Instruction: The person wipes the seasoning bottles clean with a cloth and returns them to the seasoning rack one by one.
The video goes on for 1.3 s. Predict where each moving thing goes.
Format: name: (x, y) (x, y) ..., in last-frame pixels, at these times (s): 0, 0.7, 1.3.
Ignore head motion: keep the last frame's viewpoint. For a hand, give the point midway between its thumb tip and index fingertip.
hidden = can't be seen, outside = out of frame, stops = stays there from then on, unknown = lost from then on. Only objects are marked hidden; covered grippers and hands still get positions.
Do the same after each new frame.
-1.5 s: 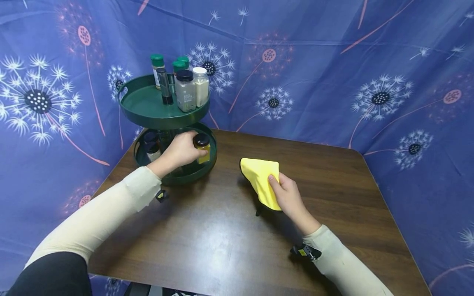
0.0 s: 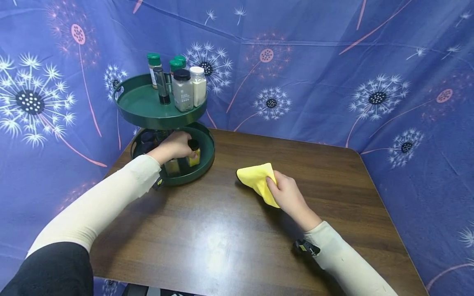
yellow cloth: (258, 182) (250, 189) (251, 189)
right hand: (272, 180) (261, 195) (261, 203)

